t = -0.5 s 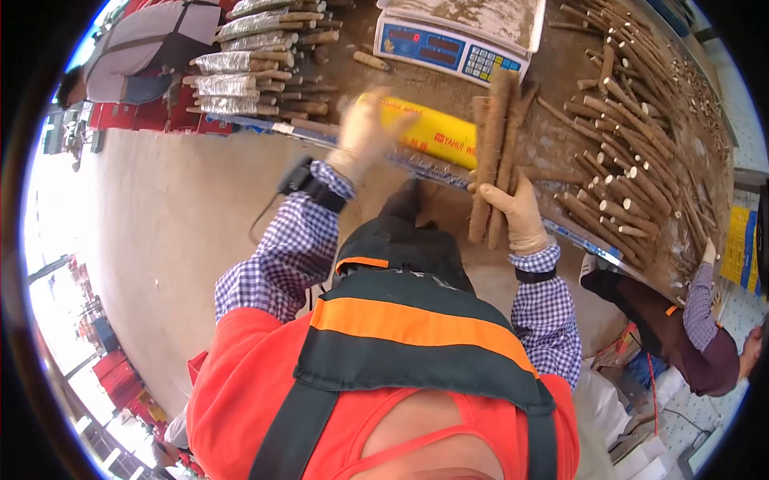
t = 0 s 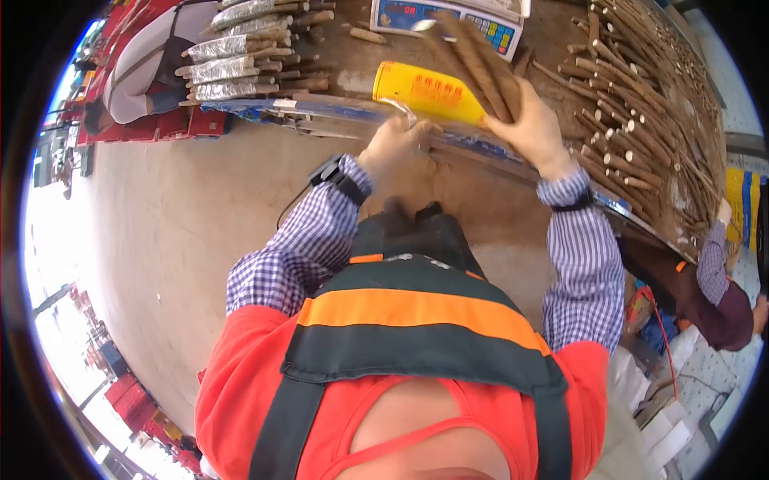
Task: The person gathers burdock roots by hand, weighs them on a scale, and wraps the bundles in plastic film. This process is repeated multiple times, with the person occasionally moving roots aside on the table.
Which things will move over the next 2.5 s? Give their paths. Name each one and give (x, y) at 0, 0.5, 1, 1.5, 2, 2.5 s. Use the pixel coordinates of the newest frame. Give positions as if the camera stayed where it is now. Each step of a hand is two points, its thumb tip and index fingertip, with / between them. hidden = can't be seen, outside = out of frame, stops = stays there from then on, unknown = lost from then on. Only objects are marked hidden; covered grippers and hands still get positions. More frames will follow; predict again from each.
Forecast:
bundle of burdock roots: (477, 70) (416, 194) (426, 187) (415, 181) (419, 173) (419, 223)
yellow roll of plastic film: (435, 94) (419, 96) (429, 95) stops
left hand: (427, 129)/(432, 133) (398, 212)/(405, 178) (394, 209)/(409, 188) (405, 182)/(412, 159) (390, 191)/(406, 160) (413, 145)/(435, 125)
right hand: (489, 116)/(509, 79) (421, 213)/(417, 181) (417, 206)/(425, 179) (416, 205)/(424, 179) (417, 179)/(418, 158) (437, 239)/(438, 227)

